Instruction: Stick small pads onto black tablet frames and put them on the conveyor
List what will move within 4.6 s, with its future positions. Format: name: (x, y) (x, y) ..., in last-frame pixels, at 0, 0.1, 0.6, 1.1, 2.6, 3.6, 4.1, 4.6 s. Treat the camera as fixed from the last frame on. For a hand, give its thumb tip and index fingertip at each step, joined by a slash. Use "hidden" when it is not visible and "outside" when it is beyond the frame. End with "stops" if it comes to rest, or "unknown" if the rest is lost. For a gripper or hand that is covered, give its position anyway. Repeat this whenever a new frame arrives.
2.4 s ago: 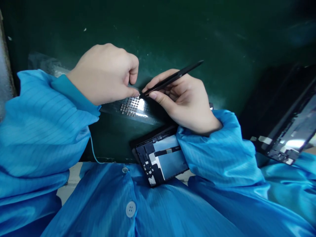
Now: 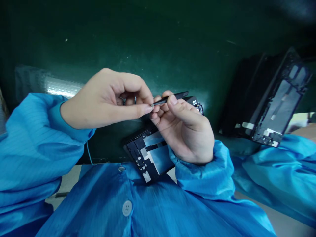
black tweezers: (170, 98) (167, 99) (203, 107) (206, 111) (179, 137) (178, 149) (181, 145) (199, 126)
left hand: (152, 111)/(151, 112) (151, 110)/(149, 113) (150, 112)/(148, 113) (149, 112)/(148, 113) (131, 76)/(126, 80) unknown
right hand: (164, 96)/(163, 106) (163, 96)/(160, 107) (173, 110)/(176, 103) (171, 112)/(173, 107) (158, 139)/(162, 133) (157, 146)/(157, 145) (159, 146)/(163, 140) (173, 130)/(176, 117)

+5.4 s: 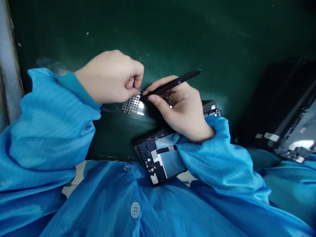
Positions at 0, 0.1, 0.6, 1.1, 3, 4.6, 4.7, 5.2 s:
black tweezers: (172, 84) (173, 83) (207, 145) (227, 122) (246, 110) (264, 134) (260, 113) (167, 90)
left hand: (132, 88)/(132, 88) (133, 87)/(131, 89) (141, 88)/(129, 86) (139, 91)/(128, 88) (136, 96)/(125, 93) (140, 94)/(123, 85) (142, 93)/(122, 84) (151, 83)/(123, 86)
right hand: (144, 96)/(146, 91) (153, 96)/(153, 91) (178, 140)/(185, 135) (169, 124)/(174, 116) (186, 115)/(189, 107) (216, 122)/(221, 116) (194, 115)/(194, 107) (139, 105)/(143, 98)

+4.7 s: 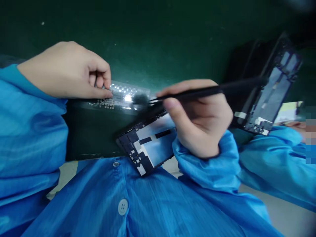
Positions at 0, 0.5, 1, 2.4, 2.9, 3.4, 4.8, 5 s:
black tweezers: (207, 92) (134, 81) (239, 136) hidden outside outside (158, 73) (180, 137)
black tablet frame: (157, 137) (157, 137) (171, 132) hidden hidden hidden hidden hidden
black tablet frame: (274, 87) (274, 87) (274, 87) (274, 87) (274, 87) outside (148, 146) (148, 146)
left hand: (114, 87)/(97, 81) (114, 75)/(98, 83) (150, 140)/(133, 108) (142, 152)/(142, 113) (154, 129)/(145, 105) (275, 95)/(256, 83) (118, 83)/(114, 78) (117, 80)/(112, 78)
right hand: (158, 102)/(158, 94) (110, 99)/(115, 92) (223, 133)/(224, 130) unknown

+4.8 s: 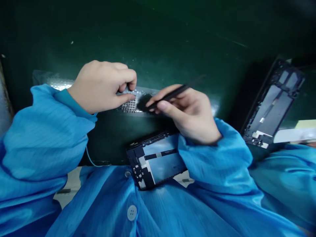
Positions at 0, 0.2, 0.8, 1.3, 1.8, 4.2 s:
black tweezers: (174, 93) (192, 151) (189, 157) (163, 97) (197, 150) (238, 110)
left hand: (131, 96)/(128, 91) (131, 94)/(126, 91) (130, 97)/(125, 93) (129, 98)/(125, 92) (128, 99)/(125, 92) (131, 86)/(123, 86)
right hand: (155, 110)/(153, 105) (171, 144)/(173, 140) (156, 145)/(158, 139) (141, 108)/(141, 104) (175, 143)/(177, 140) (183, 111)/(186, 106)

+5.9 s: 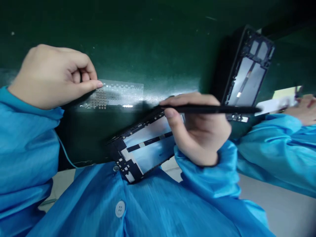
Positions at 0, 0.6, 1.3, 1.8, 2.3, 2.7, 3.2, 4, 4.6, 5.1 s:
black tweezers: (210, 109) (122, 67) (219, 152) (209, 159) (206, 157) (240, 119) (272, 83) (234, 84) (124, 77) (153, 131)
black tablet frame: (149, 142) (149, 142) (155, 136) (157, 136) (177, 129) hidden hidden hidden hidden hidden
black tablet frame: (251, 76) (251, 76) (251, 76) (251, 76) (251, 76) (251, 76) (251, 76) (155, 149) (145, 141) (145, 141)
left hand: (100, 80)/(92, 83) (99, 86)/(94, 86) (130, 151)/(127, 126) (143, 151)/(127, 127) (149, 139)/(140, 109) (104, 119)/(90, 80) (217, 89)/(208, 76) (125, 108)/(124, 106) (96, 91)/(93, 91) (103, 85)/(95, 89)
right hand: (158, 111)/(160, 104) (98, 90)/(104, 82) (204, 150)/(204, 147) (192, 150)/(197, 149) (188, 147)/(198, 128) outside (248, 69)/(242, 77) (203, 100)/(183, 95) (105, 93)/(106, 90) (137, 134)/(137, 126)

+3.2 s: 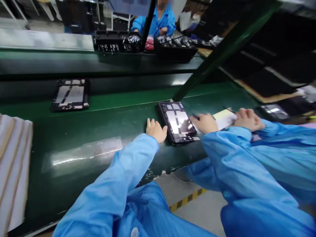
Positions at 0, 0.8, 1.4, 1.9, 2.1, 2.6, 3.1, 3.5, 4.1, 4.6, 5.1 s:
black tweezers: (197, 118) (138, 136) (109, 139) (126, 163) (127, 172) (109, 140) (107, 140) (129, 164) (109, 140) (109, 139) (143, 148)
black tablet frame: (178, 121) (129, 176) (132, 177) stops
left hand: (169, 128)/(162, 123) (111, 154)/(113, 153) (98, 148)/(96, 148) (101, 144)/(97, 147) (102, 142)/(97, 147) (102, 148)/(98, 146) (103, 147)/(99, 146) (104, 146)/(98, 146) (102, 148)/(98, 146) (102, 149)/(98, 145) (102, 148)/(94, 145)
right hand: (181, 114)/(182, 118) (130, 144)/(129, 142) (101, 149)/(102, 146) (120, 169)/(117, 163) (120, 178)/(115, 173) (104, 153)/(105, 148) (99, 151)/(104, 146) (123, 170)/(119, 166) (101, 152)/(105, 147) (102, 149)/(106, 146) (134, 153)/(134, 150)

